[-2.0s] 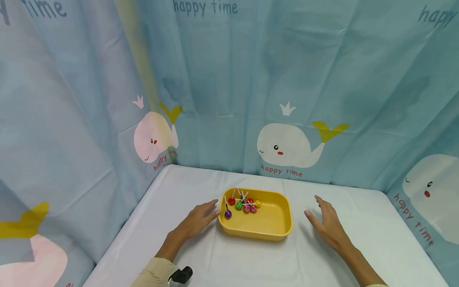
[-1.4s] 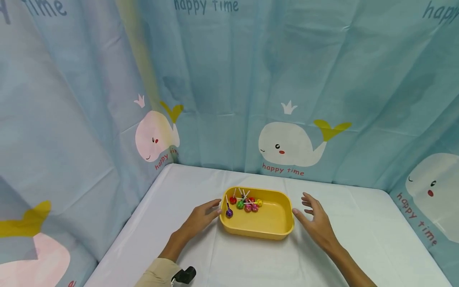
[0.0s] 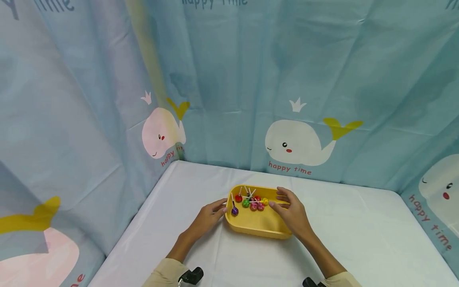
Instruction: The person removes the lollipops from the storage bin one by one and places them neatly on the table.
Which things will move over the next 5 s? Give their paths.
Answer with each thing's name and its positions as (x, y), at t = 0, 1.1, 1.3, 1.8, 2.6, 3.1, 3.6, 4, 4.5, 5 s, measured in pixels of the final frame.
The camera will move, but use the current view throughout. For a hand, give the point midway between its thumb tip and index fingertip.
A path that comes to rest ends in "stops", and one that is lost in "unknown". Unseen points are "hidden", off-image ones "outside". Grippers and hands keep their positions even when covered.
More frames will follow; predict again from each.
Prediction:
yellow lollipop: (265, 201) hidden hidden (265, 200) (265, 202) (268, 203) (272, 201) (277, 201) (286, 201) (298, 202)
right hand: (269, 196) (262, 196) (262, 197) (261, 202) (262, 205) (263, 205) (267, 202) (272, 201) (282, 201) (294, 201)

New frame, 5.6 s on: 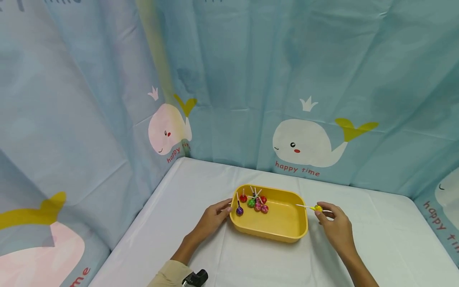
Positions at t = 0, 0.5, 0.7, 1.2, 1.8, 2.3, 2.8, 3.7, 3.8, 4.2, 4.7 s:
yellow lollipop: (318, 209) (333, 217) (337, 220) (345, 227) stops
right hand: (315, 209) (331, 217) (334, 219) (343, 227) (344, 228) (348, 226) (341, 220) (323, 209) (322, 209) (313, 205) (300, 203)

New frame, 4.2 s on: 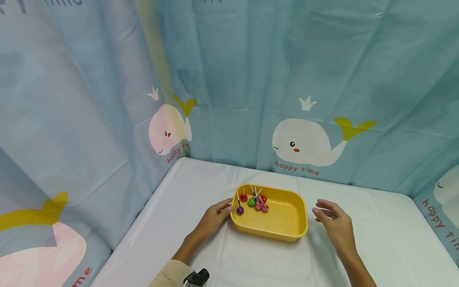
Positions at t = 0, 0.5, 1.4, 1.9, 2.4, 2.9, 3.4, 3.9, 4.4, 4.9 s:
right hand: (313, 204) (300, 202) (280, 203) (275, 203) (268, 202) (264, 202) (262, 204) (261, 206) stops

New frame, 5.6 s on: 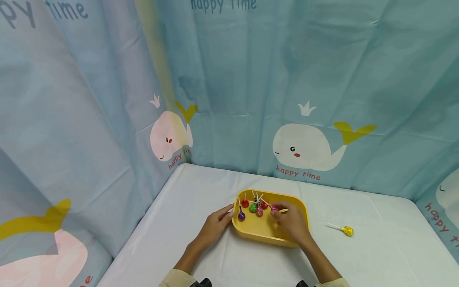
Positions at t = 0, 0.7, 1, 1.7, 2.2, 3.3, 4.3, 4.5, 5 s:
pink lollipop: (275, 210) (289, 210) (295, 211) (311, 217) (321, 222) (341, 235) (351, 239) stops
right hand: (268, 211) (283, 211) (290, 211) (305, 216) (316, 222) (338, 235) (349, 241) stops

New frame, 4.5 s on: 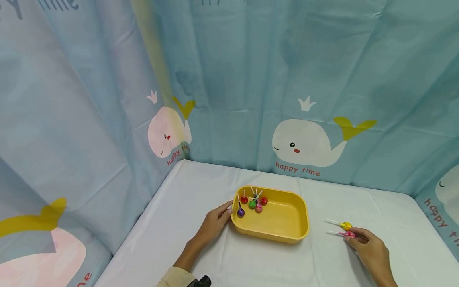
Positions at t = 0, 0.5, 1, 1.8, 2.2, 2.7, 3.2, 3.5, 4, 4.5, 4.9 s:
right hand: (348, 236) (348, 236) (348, 229) (327, 216) (316, 212) (306, 210) (294, 208) (287, 206) (280, 205) (272, 204) (267, 203)

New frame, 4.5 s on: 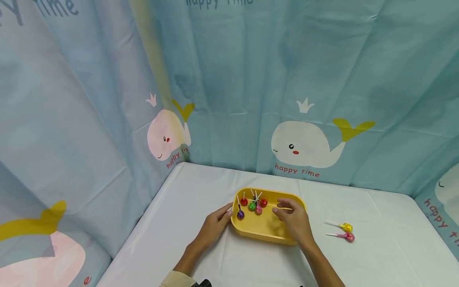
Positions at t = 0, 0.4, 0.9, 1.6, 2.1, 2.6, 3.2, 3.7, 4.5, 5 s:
pink lollipop: (258, 210) (258, 210) (258, 210) (258, 210) (258, 209) (265, 208) (272, 207) (280, 207) (295, 211) (309, 214)
right hand: (272, 206) (267, 205) (262, 204) (255, 210) (255, 212) (260, 210) (266, 208) (274, 207) (290, 210) (302, 212)

